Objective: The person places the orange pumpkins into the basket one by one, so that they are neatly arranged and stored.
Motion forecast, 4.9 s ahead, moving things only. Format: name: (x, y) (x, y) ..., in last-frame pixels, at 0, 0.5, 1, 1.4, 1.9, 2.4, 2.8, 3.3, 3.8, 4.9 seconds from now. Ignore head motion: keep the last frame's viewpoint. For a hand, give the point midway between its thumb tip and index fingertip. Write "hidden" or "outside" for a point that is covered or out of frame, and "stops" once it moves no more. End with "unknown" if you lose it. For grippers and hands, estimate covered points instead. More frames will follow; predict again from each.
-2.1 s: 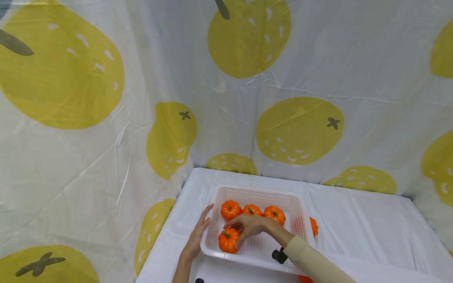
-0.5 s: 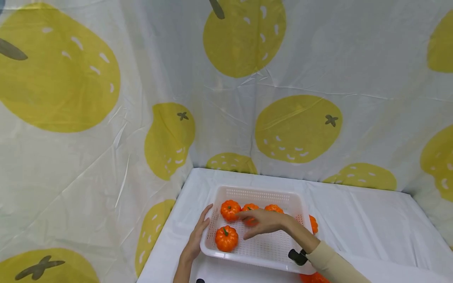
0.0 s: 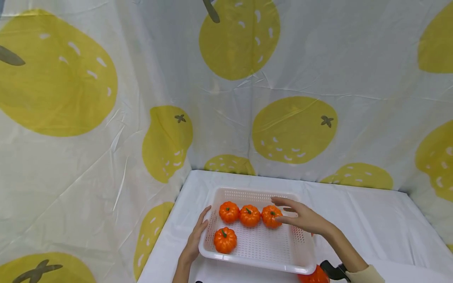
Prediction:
small orange pumpkin: (309, 226) (309, 226) (309, 226) (309, 227) (314, 226) (314, 224) (320, 223) (320, 224) (321, 223) (336, 226)
right hand: (280, 210) (320, 204) (314, 219) (312, 223) (321, 222) (321, 222) (329, 221) (330, 221) (328, 220) (340, 223)

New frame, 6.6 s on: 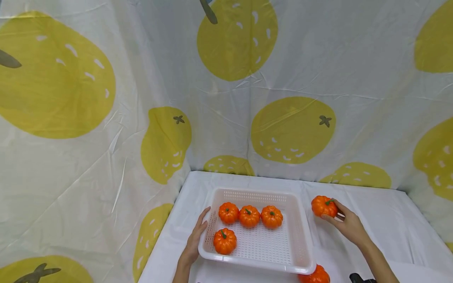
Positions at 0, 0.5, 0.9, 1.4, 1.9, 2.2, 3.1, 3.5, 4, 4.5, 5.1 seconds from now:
small orange pumpkin: (324, 208) (311, 195) (291, 202) (265, 221) (254, 231) (251, 237) (252, 242) (250, 243) stops
right hand: (334, 209) (319, 197) (299, 203) (272, 221) (260, 231) (256, 236) (260, 239) (260, 240) (265, 231) (310, 218) (325, 258)

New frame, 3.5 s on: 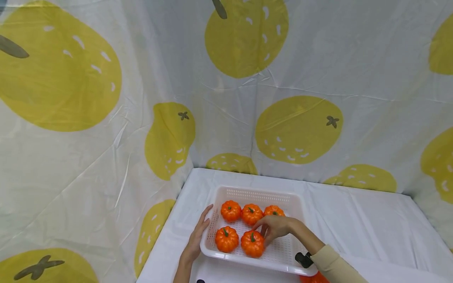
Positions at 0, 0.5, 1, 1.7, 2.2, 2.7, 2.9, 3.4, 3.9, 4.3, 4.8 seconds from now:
small orange pumpkin: (314, 278) (314, 278) (314, 278) (314, 278) (316, 278) (325, 272) (328, 270) (333, 263) (339, 252) (337, 251) (337, 248)
right hand: (263, 240) (268, 231) (315, 219) (328, 260) (324, 273) unknown

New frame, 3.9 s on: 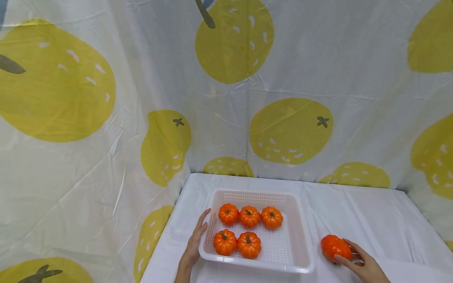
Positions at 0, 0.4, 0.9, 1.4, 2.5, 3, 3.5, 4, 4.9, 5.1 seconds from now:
small orange pumpkin: (335, 249) (333, 248) (334, 246) (335, 245) (346, 246) (342, 247) (337, 245) (323, 210) (282, 221) (279, 228)
right hand: (345, 250) (344, 250) (344, 246) (346, 245) (350, 244) (355, 245) (345, 244) (333, 212) (289, 222) (285, 228)

